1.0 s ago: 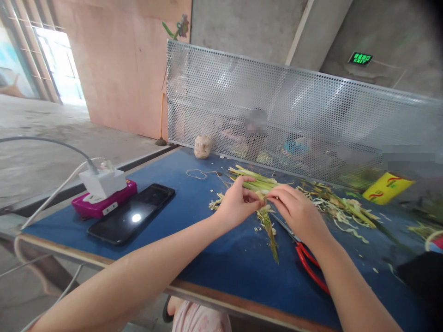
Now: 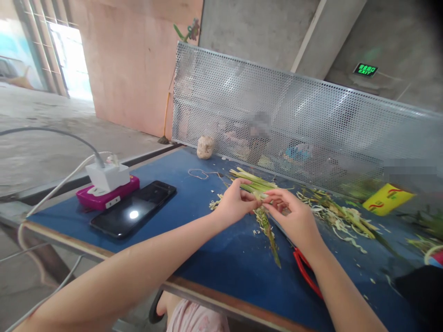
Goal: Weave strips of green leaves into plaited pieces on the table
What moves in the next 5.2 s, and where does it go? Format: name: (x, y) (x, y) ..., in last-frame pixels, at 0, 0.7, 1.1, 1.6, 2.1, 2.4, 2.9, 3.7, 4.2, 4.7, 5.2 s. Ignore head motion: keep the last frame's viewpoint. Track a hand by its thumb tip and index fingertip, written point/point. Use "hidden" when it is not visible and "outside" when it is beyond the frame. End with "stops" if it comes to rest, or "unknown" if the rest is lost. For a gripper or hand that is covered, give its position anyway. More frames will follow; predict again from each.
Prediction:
right hand: (267, 204)/(265, 197) (264, 207)/(261, 207) (263, 208)/(261, 209) (264, 210)/(261, 209) (262, 210)/(260, 210) (261, 212)/(260, 210) (264, 211)/(261, 211) (267, 207)/(261, 209) (265, 203)/(260, 203) (268, 203)/(262, 203) (268, 206)/(258, 198)

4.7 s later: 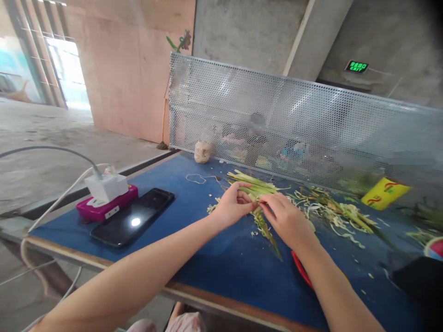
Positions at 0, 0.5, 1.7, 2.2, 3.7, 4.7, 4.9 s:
plaited green leaf piece: (261, 219) (260, 215) (262, 221) (263, 221) (263, 214) (258, 209) (258, 209)
left hand: (260, 206)/(253, 190) (256, 208)/(257, 188) (261, 204)/(252, 185) (257, 200)/(247, 187) (259, 201)/(261, 187) (260, 200)/(248, 177) (257, 200)/(246, 177)
right hand: (263, 205)/(258, 205) (264, 208)/(254, 201) (263, 208)/(260, 206) (260, 206)/(258, 209) (269, 200)/(267, 208) (266, 196)/(265, 203) (266, 197)/(264, 202)

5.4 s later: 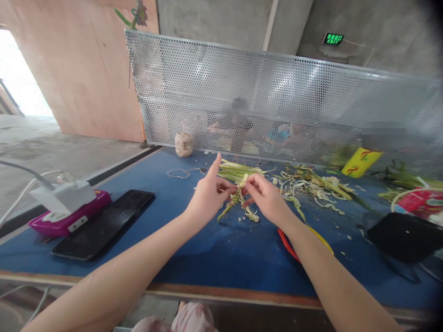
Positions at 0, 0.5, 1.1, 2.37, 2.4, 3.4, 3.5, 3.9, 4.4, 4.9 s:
left hand: (233, 191)/(220, 156) (225, 194)/(225, 161) (220, 198)/(230, 175) (236, 198)/(224, 171) (236, 197)/(224, 171) (235, 194)/(212, 163) (235, 196)/(214, 164) (236, 194)/(212, 163) (233, 193)/(232, 164) (235, 197)/(244, 169)
right hand: (244, 184)/(245, 189) (243, 186)/(252, 194) (244, 188)/(252, 194) (245, 179)/(247, 186) (245, 179)/(247, 186) (238, 187)/(243, 183) (238, 188)/(243, 185) (241, 182)/(239, 188) (238, 190)/(240, 201) (238, 188)/(242, 201)

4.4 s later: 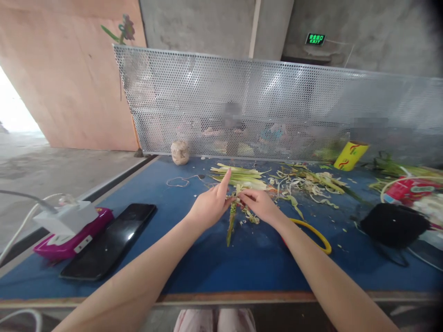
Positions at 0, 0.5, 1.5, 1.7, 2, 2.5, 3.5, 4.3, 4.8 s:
left hand: (233, 199)/(230, 172) (236, 204)/(241, 176) (233, 200)/(223, 178) (234, 199)/(224, 179) (230, 200)/(224, 179) (230, 199)/(230, 174) (233, 196)/(227, 167) (234, 195)/(224, 166) (238, 197)/(219, 166)
right hand: (238, 196)/(241, 207) (238, 194)/(242, 206) (240, 198)/(237, 200) (240, 198)/(238, 198) (238, 203)/(232, 205) (238, 197)/(237, 195) stops

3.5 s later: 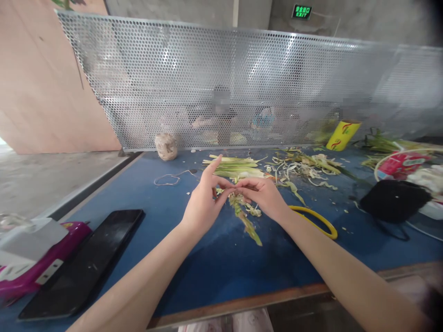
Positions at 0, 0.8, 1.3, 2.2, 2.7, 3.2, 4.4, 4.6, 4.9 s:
plaited green leaf piece: (239, 207) (230, 206) (236, 210) (234, 208) (241, 198) (243, 191) (240, 190) stops
left hand: (230, 190)/(220, 157) (231, 189)/(217, 157) (236, 191)/(211, 157) (235, 195)/(215, 155) (233, 196)/(229, 159) (241, 204)/(270, 195) (233, 193)/(240, 172) (228, 194)/(242, 180) (234, 190)/(233, 163)
right hand: (236, 191)/(235, 191) (237, 189)/(236, 192) (237, 192)/(234, 192) (236, 192)/(243, 191) (237, 190)/(239, 190) (240, 190)/(242, 190) (245, 191)/(240, 172) (244, 192)/(237, 172) (245, 189)/(243, 170)

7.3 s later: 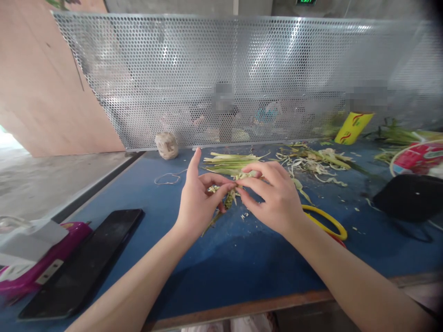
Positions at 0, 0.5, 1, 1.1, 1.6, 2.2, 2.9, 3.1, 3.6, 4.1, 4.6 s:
plaited green leaf piece: (230, 196) (233, 195) (234, 192) (234, 192) (235, 204) (235, 202) (233, 196) (233, 196) (234, 201) (240, 204) (240, 210)
left hand: (233, 185)/(198, 149) (233, 190)/(202, 147) (232, 190)/(201, 147) (233, 191)/(203, 147) (236, 188)/(210, 153) (235, 185)/(201, 156) (235, 187)/(194, 151) (233, 187)/(197, 149) (233, 187)/(197, 150) (230, 185)/(198, 147) (232, 190)/(203, 146)
right hand: (243, 189)/(238, 186) (244, 187)/(238, 189) (243, 186)/(240, 188) (242, 186)/(239, 188) (244, 184)/(240, 185) (245, 186)/(238, 186) (247, 186)/(244, 191) (247, 188)/(243, 193) (245, 187)/(238, 189) (247, 185)/(241, 188) (248, 191)/(241, 192)

